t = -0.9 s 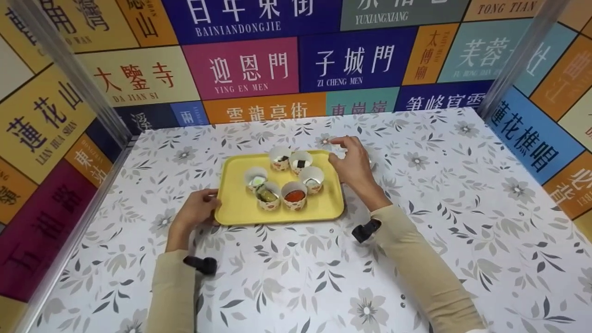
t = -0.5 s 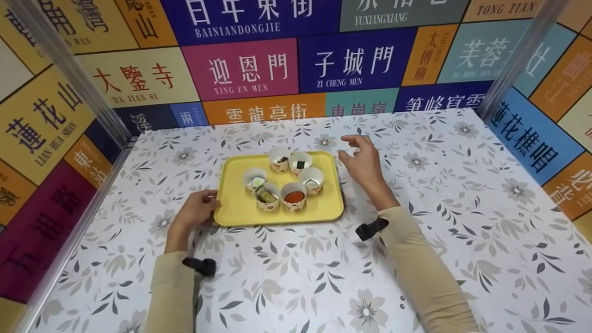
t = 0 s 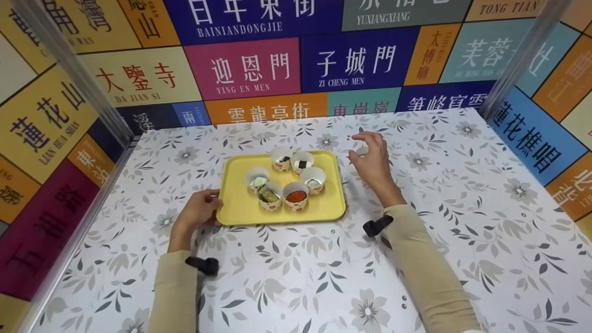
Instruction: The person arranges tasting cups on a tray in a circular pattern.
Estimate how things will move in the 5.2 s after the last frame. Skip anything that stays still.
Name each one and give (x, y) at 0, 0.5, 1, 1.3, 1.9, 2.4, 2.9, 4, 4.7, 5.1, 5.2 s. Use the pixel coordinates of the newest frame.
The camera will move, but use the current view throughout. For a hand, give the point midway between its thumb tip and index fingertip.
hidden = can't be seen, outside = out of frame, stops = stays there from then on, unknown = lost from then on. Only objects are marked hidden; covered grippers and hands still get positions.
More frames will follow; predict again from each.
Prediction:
small paper tasting cup with red and white food: (364, 153) (364, 153) (364, 153) (366, 157) (366, 158) (365, 157) (354, 153) (329, 143) (308, 134) (294, 140) (290, 142)
right hand: (356, 141) (365, 142) (367, 146) (371, 148) (372, 151) (371, 149) (359, 144) (332, 136) (311, 128) (298, 134) (294, 136)

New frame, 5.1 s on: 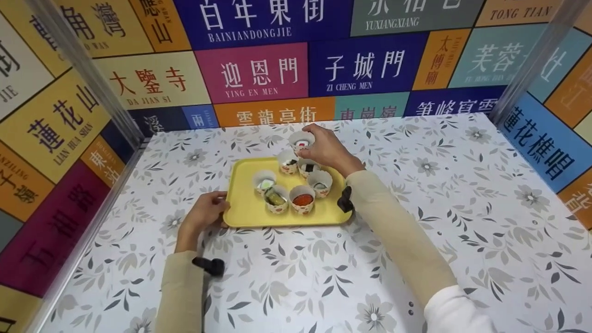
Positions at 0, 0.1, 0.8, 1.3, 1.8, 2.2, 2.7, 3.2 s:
small paper tasting cup with red and white food: (302, 143) (298, 146) (275, 149) (266, 153) (265, 159) (267, 163) stops
right hand: (305, 137) (301, 139) (281, 145) (273, 146) (272, 152) (274, 157) (276, 156) unknown

